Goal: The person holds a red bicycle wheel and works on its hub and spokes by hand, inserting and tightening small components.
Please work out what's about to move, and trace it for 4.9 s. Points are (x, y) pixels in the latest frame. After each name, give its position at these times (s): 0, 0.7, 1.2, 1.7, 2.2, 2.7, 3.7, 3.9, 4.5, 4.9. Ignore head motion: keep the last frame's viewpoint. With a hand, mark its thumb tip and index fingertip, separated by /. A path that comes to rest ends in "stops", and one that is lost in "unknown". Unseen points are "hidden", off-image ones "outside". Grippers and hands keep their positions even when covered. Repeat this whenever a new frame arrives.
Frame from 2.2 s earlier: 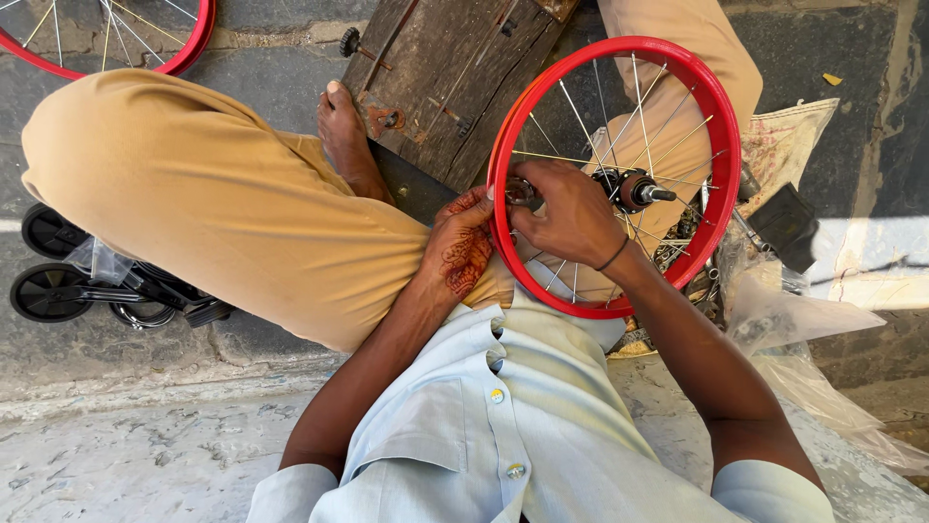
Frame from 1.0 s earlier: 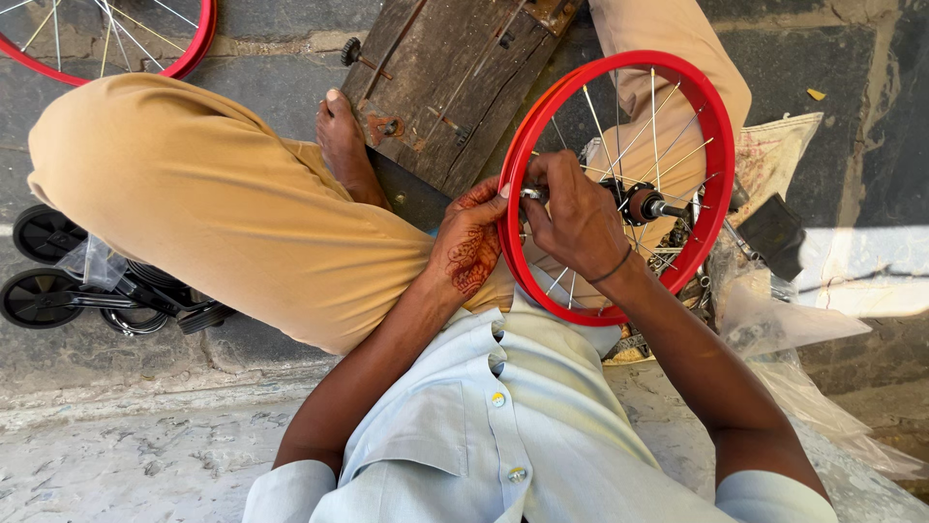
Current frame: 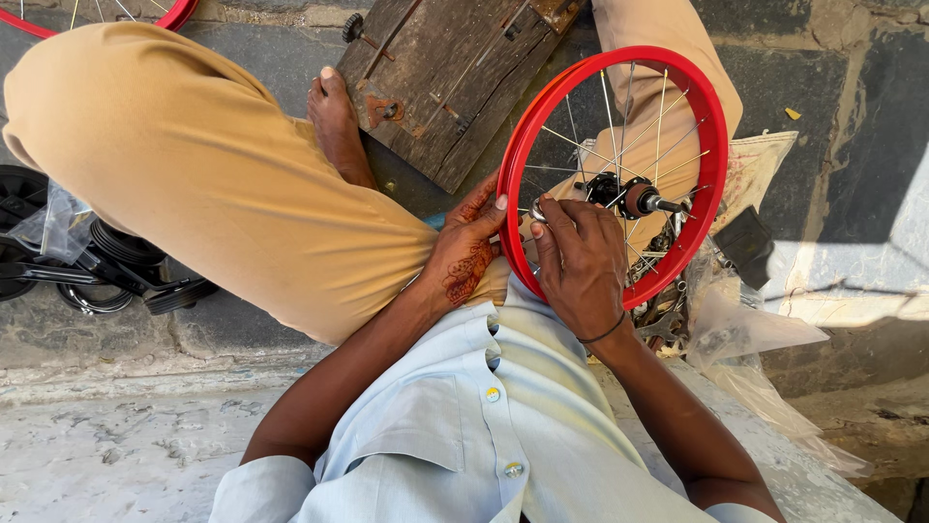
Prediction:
red spoked bicycle wheel: (614, 180) (617, 183) (620, 182) (619, 181) (616, 188) (615, 183) (619, 184) (621, 155) (632, 170) (626, 169)
round metal spoke wrench: (540, 211) (535, 206) (536, 206) (535, 203) (539, 211) (533, 207) (563, 183) (610, 171) (541, 192) (535, 196)
left hand: (506, 197)/(514, 168) (504, 196)/(511, 169) (507, 190)/(517, 165) (506, 193)/(514, 165) (515, 193)/(522, 162) (511, 196)/(515, 165) (514, 187)/(516, 156) (499, 173)/(511, 147) (514, 184)/(515, 152) (508, 186)/(512, 156)
right hand: (542, 227)/(545, 199) (540, 227)/(538, 194) (529, 223)/(545, 190) (533, 227)/(542, 197) (542, 225)/(552, 179) (533, 223)/(539, 200) (551, 192)/(570, 189) (608, 191)/(611, 186) (538, 204)/(548, 176) (535, 201)/(537, 179)

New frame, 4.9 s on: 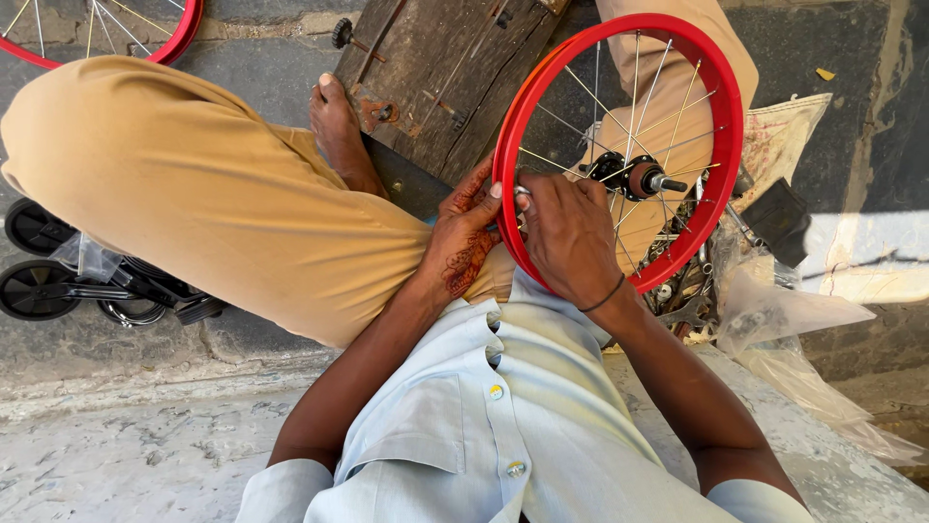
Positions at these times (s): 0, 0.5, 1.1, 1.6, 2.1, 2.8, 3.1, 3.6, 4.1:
red spoked bicycle wheel: (618, 157) (618, 170) (614, 173) stops
left hand: (498, 186)/(502, 156) (496, 188)/(513, 193) (492, 191)/(508, 188) (495, 197)/(507, 199) (497, 195)/(512, 202) (495, 195)/(507, 200) (493, 196)/(503, 200) (493, 193)/(502, 199) (495, 196)/(509, 195)
right hand: (523, 200)/(522, 178) (528, 218)/(530, 172) (519, 215)/(524, 176) (514, 211)/(526, 179) (518, 209)/(531, 181) (521, 207)/(526, 176) (523, 211)/(532, 196) (522, 211)/(530, 194) (519, 215)/(524, 180)

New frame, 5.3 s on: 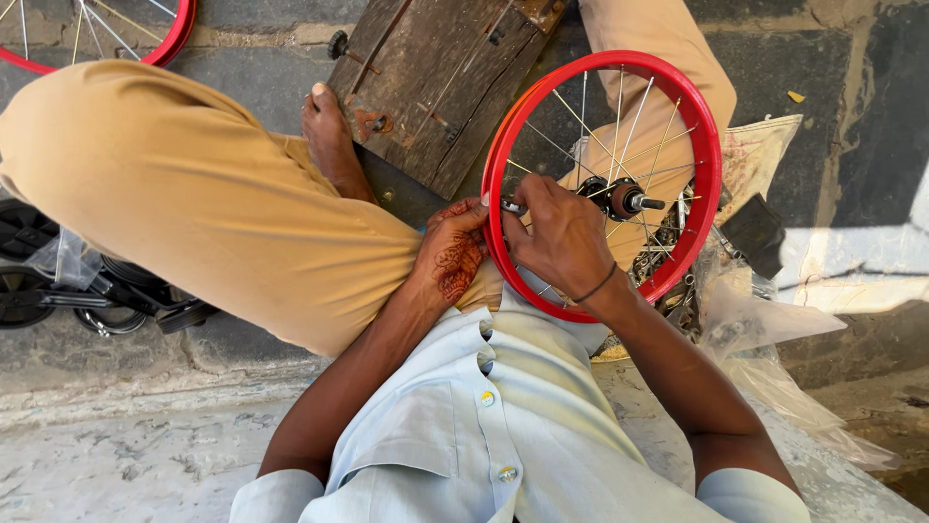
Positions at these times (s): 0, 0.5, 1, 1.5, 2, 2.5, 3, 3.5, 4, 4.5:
red spoked bicycle wheel: (602, 186) (606, 181) (625, 180) (608, 177) stops
round metal spoke wrench: (512, 206) (515, 199) (547, 175) (540, 191) (527, 200) (526, 196) (523, 203) (515, 200) (548, 197) (518, 196)
left hand: (489, 195)/(497, 200) (489, 198)/(495, 190) (506, 207)/(510, 176) (494, 191)/(499, 164) (502, 196)/(510, 167) (495, 193)/(508, 170) (497, 193)/(506, 167) (494, 193)/(499, 164) (516, 239)/(483, 147) (494, 194)/(493, 157)
right hand: (514, 214)/(528, 195) (511, 211)/(526, 195) (540, 182)/(560, 179) (537, 212)/(546, 184) (525, 209)/(533, 191) (528, 221)/(532, 188) (525, 210)/(529, 191) (513, 215)/(519, 194) (541, 214)/(554, 197) (523, 207)/(527, 172)

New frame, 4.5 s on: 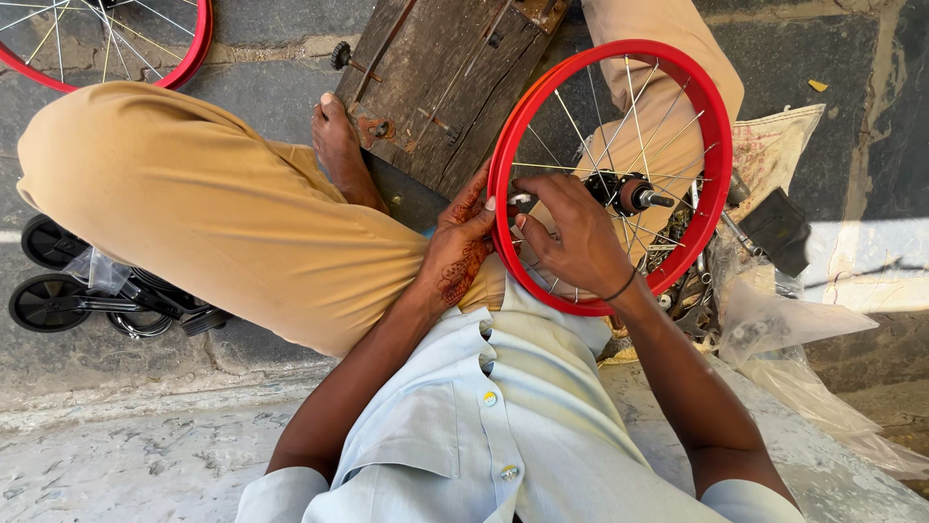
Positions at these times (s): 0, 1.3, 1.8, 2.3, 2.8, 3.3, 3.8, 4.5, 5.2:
round metal spoke wrench: (520, 199) (519, 198) (513, 200) (515, 200) (514, 196) (512, 199) (523, 188) (524, 222) (520, 220)
left hand: (497, 198)/(497, 160) (494, 200)/(504, 200) (491, 195)/(501, 202) (489, 200)/(500, 189) (487, 199)/(498, 193) (488, 198)/(500, 193) (501, 219)/(506, 187) (499, 215)/(503, 182) (497, 213)/(501, 177)
right hand: (525, 210)/(528, 175) (521, 219)/(521, 201) (515, 211)/(518, 194) (521, 205)/(519, 193) (513, 218)/(522, 191) (514, 214)/(523, 190) (513, 192)/(522, 176) (534, 229)/(538, 205) (520, 221)/(521, 210)

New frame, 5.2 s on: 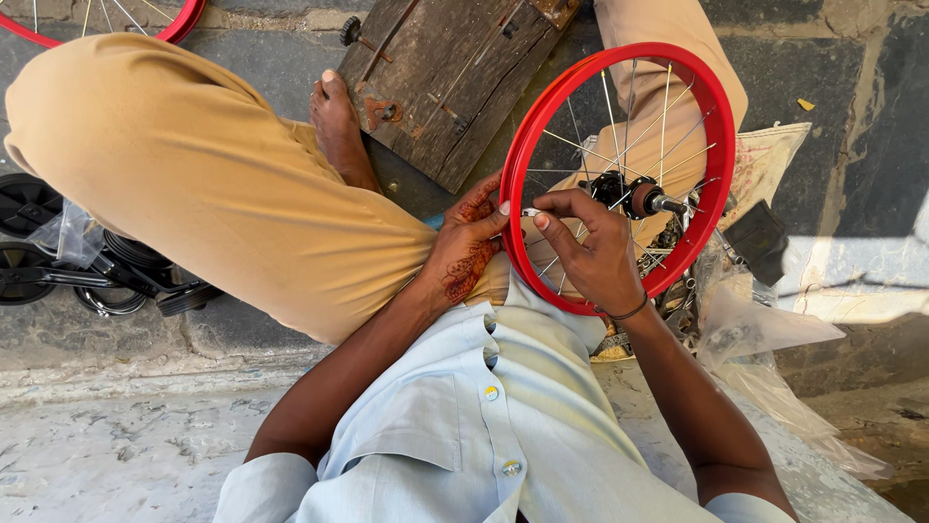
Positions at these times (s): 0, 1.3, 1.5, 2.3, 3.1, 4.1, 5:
round metal spoke wrench: (533, 214) (538, 216) (537, 215) (535, 217) (529, 211) (566, 196) (533, 205)
left hand: (508, 206)/(512, 170) (512, 205)/(519, 171) (509, 205)/(516, 172) (511, 207)/(518, 172) (500, 202)/(508, 189) (486, 194)/(492, 170) (506, 197)/(518, 205)
right hand: (534, 215)/(534, 204) (538, 230)/(546, 195) (537, 234)/(542, 207) (537, 229)/(541, 195) (524, 221)/(538, 206) (547, 209)/(577, 188) (534, 199)/(534, 189)

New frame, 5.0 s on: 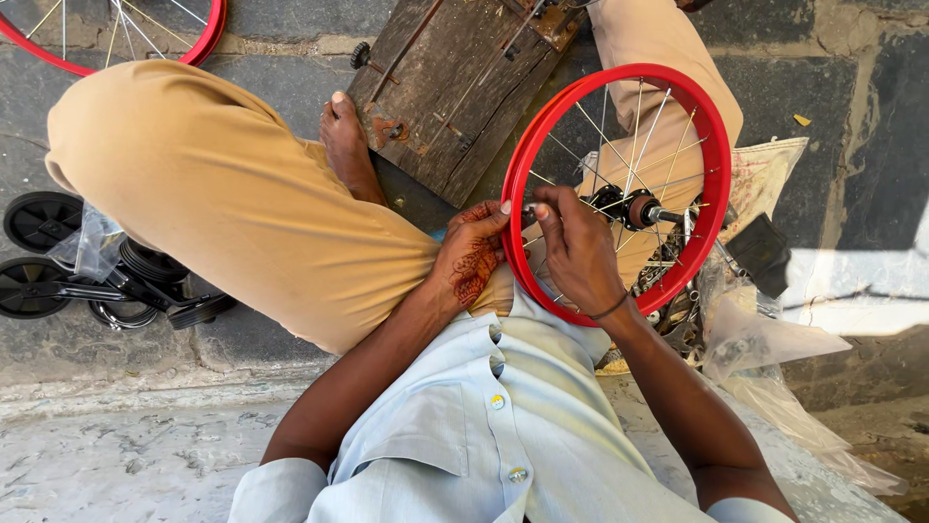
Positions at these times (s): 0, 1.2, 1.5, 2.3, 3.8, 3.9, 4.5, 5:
round metal spoke wrench: (533, 211) (529, 207) (532, 212) (528, 208) (545, 176) (542, 174) (530, 204) (532, 199)
left hand: (507, 205)/(518, 211) (505, 204)/(515, 206) (506, 209)/(517, 211) (499, 208)/(507, 210) (516, 209)/(528, 186) (517, 205)/(528, 184) (503, 198)/(517, 177) (505, 202)/(520, 202)
right hand: (533, 205)/(533, 196) (530, 224)/(537, 204) (528, 225)/(531, 189) (522, 218)/(540, 200) (546, 176)/(550, 174) (547, 176)/(552, 174) (534, 217)/(536, 194) (535, 217)/(547, 199)

